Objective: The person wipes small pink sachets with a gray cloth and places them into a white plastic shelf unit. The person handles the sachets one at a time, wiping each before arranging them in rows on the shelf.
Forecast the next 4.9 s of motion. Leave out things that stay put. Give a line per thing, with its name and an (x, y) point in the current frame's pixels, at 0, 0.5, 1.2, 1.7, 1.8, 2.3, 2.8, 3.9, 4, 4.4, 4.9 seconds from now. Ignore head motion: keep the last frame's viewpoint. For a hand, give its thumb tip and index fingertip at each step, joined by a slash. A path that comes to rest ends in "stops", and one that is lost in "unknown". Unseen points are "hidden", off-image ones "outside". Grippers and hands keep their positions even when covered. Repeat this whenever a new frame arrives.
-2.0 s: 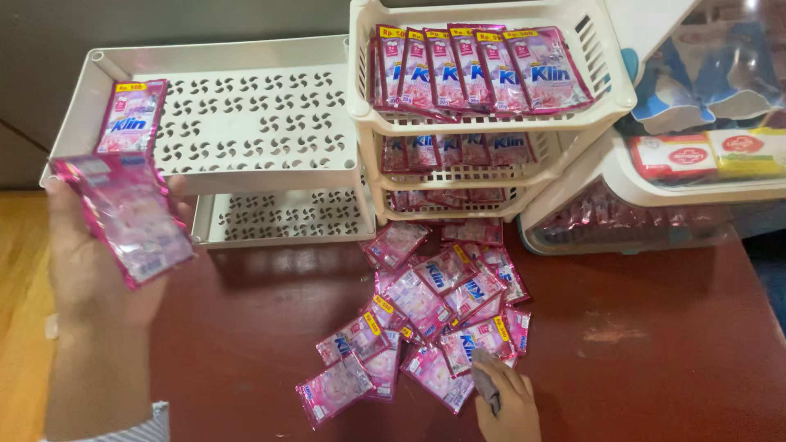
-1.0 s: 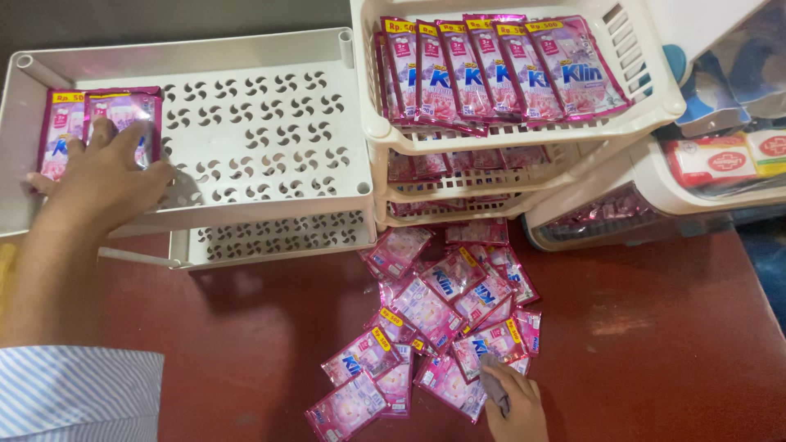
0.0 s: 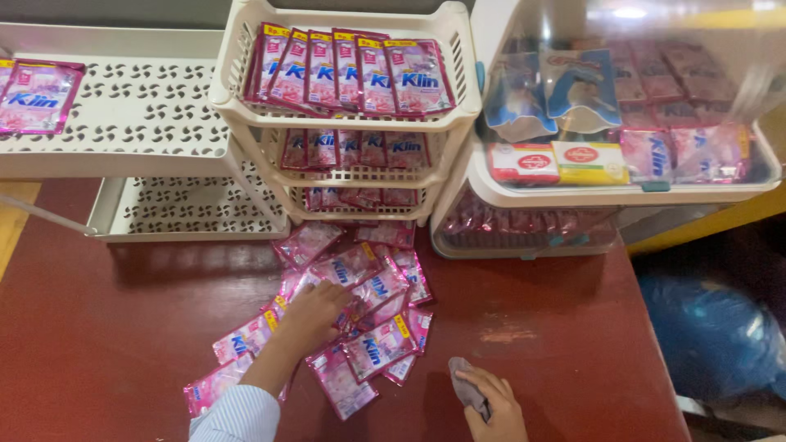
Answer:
gray cloth: (468, 387) (529, 385) (492, 394) (534, 366) (511, 365) (498, 386) (523, 359) (513, 382) (519, 382) (495, 369) (498, 377)
pink Klin sachet: (313, 298) (405, 324) (506, 382) (505, 375) (518, 374) (497, 366) (514, 369) (496, 368) (496, 362) (512, 358) (493, 359)
left hand: (335, 331)/(351, 294) (344, 296)/(408, 279) (459, 353)/(517, 354) (473, 338)/(507, 332) (478, 342)/(517, 335) (457, 341)/(500, 332) (475, 330)/(516, 325) (443, 337)/(477, 308) (435, 336)/(474, 299) (466, 330)/(499, 306) (449, 329)/(483, 304)
right hand: (474, 411)/(460, 374) (533, 405)/(525, 365) (502, 416)/(488, 380) (531, 401)/(526, 362) (520, 408)/(518, 367) (504, 416)/(494, 383) (524, 401)/(522, 358) (515, 391)/(510, 379) (512, 384)/(512, 372) (495, 400)/(499, 360) (503, 408)/(500, 365)

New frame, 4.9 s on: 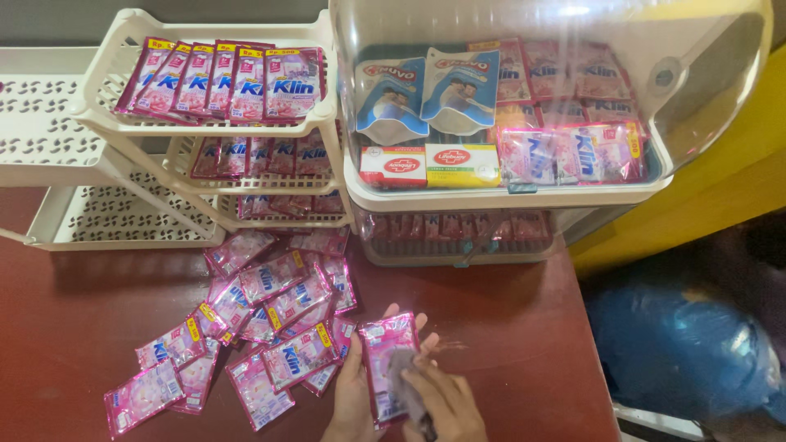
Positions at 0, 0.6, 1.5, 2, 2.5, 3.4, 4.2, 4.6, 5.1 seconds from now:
gray cloth: (407, 384) (364, 382) (278, 383) (281, 385) (292, 388) (419, 395) (399, 384) (407, 388) (404, 396)
pink Klin sachet: (392, 366) (367, 375) outside outside outside hidden (1, 117) stops
pink Klin sachet: (273, 276) (273, 276) (273, 276) (273, 276) (273, 276) (288, 275) (395, 372) (420, 373) (395, 371)
left hand: (354, 335)/(395, 310) (352, 347)/(408, 347) outside (21, 140)/(21, 129) outside (292, 297)/(286, 250) (358, 365)/(396, 351) (385, 367)/(424, 359) (367, 372)/(408, 362)
right hand: (411, 418)/(407, 372) (375, 409)/(363, 378) (275, 411)/(273, 372) (275, 412)/(278, 372) (285, 415)/(290, 375) (418, 421)/(413, 382) (399, 416)/(397, 375) (414, 423)/(409, 375) (405, 433)/(395, 388)

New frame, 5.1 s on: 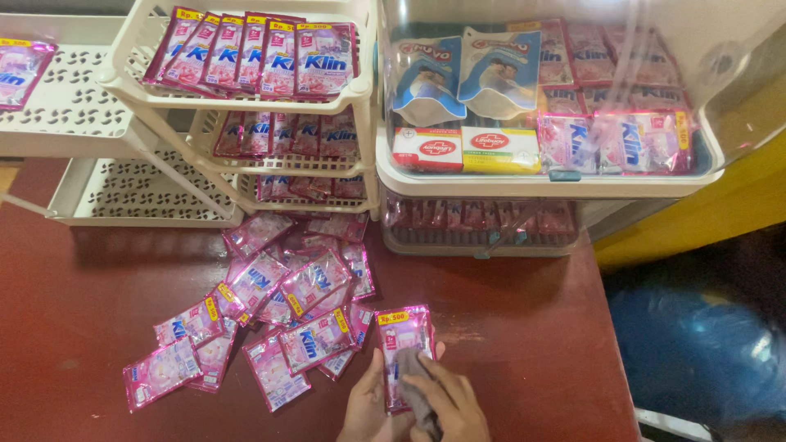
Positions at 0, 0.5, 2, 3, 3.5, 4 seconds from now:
gray cloth: (415, 383) (444, 369) (446, 370) (411, 386) (452, 367) (432, 375)
pink Klin sachet: (407, 357) (416, 364) (427, 364) (414, 348) (423, 357) (424, 361)
left hand: (378, 357)/(420, 350) (386, 356)/(423, 345) (394, 355)/(434, 348) (382, 344)/(431, 338) (385, 347)/(424, 337) (384, 348)/(433, 343)
right hand: (415, 420)/(406, 375) (441, 406)/(440, 358) (446, 407)/(441, 364) (421, 403)/(407, 379) (450, 397)/(450, 355) (427, 406)/(434, 368)

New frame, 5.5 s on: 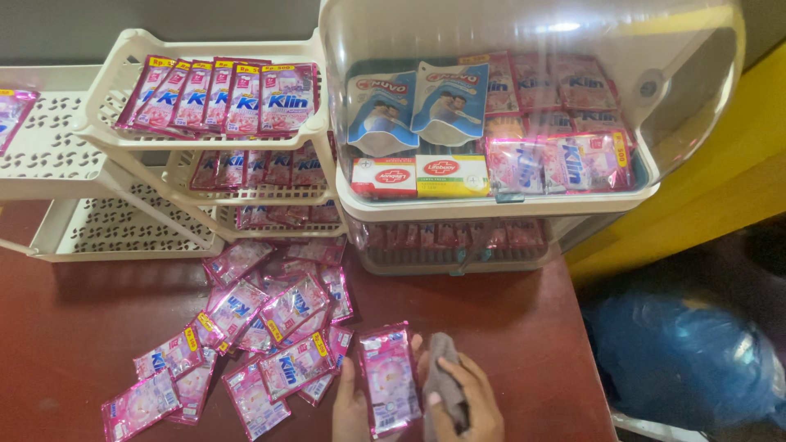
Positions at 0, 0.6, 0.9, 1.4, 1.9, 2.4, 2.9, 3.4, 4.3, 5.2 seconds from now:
gray cloth: (442, 381) (392, 408) (381, 408) (377, 416) (315, 384) (317, 360) (317, 368) (320, 367) (319, 370) (375, 374)
pink Klin sachet: (389, 378) (388, 383) (386, 384) (353, 398) (252, 353) outside (38, 130) (37, 128) (15, 126) (15, 126)
pink Klin sachet: (168, 356) (168, 356) (168, 356) (168, 356) (168, 356) (168, 356) (168, 356) (168, 356) (191, 342) (349, 367)
left hand: (345, 358)/(401, 339) (344, 363)/(403, 342) (339, 367)/(394, 347) (317, 374)/(363, 355) (216, 329)/(274, 319) outside (53, 146)/(43, 117) (61, 156)/(41, 130) (212, 363)/(203, 307) (340, 347)/(364, 331)
right hand: (437, 394)/(447, 366) (401, 424)/(394, 402) (393, 422)/(382, 406) (377, 440)/(368, 418) (324, 419)/(313, 380) (303, 385)/(307, 352) (306, 387)/(312, 356) (309, 388)/(315, 358) (312, 391)/(312, 358) (372, 401)/(372, 364)

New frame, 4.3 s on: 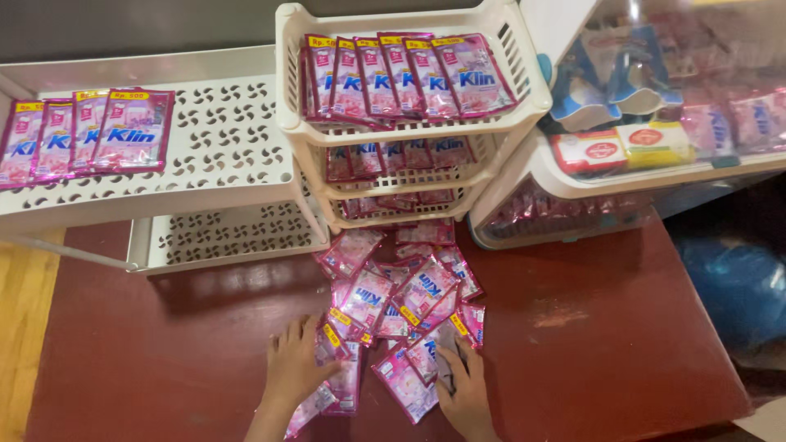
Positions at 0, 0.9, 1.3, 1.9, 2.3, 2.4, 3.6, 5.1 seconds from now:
gray cloth: (447, 360) (543, 358) (587, 352) (556, 388) (563, 387) (576, 379) (595, 355) (596, 352)
pink Klin sachet: (324, 347) (502, 354) (538, 345) (565, 354) (566, 356) (560, 356) (581, 347) (584, 348)
left hand: (342, 366)/(318, 310) (481, 336)/(495, 318) (494, 334)/(539, 319) (525, 348)/(582, 345) (524, 348)/(574, 337) (518, 349)/(563, 333) (539, 331)/(573, 317) (539, 334)/(578, 322)
right hand: (441, 381)/(441, 349) (541, 383)/(544, 349) (576, 374)/(596, 343) (558, 405)/(550, 377) (577, 411)/(559, 374) (580, 397)/(566, 367) (601, 384)/(601, 340) (604, 387)/(600, 347)

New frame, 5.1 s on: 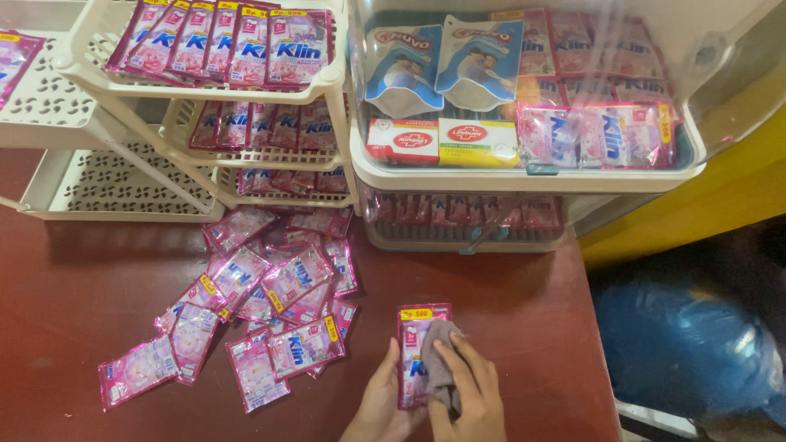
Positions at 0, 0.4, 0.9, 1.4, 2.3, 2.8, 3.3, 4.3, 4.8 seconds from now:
gray cloth: (441, 362) (441, 367) (411, 390) (435, 379) (486, 366) (419, 374) (404, 377) (341, 360) (333, 365)
pink Klin sachet: (425, 355) (431, 358) (421, 351) (420, 354) (393, 348) (394, 359) (417, 366) (48, 215) (29, 47)
left hand: (390, 334)/(437, 328) (398, 340)/(441, 335) (386, 344)/(433, 333) (388, 344)/(437, 341) (359, 331)/(382, 302) (361, 336)/(396, 309) (385, 344)/(436, 341) outside/(77, 175) (43, 46)/(28, 35)
right hand: (442, 400)/(443, 356) (444, 403)/(441, 358) (418, 411)/(407, 377) (438, 395)/(425, 361) (472, 368)/(490, 346) (422, 405)/(418, 356) (408, 409)/(405, 366) (333, 378)/(339, 343) (322, 378)/(339, 348)

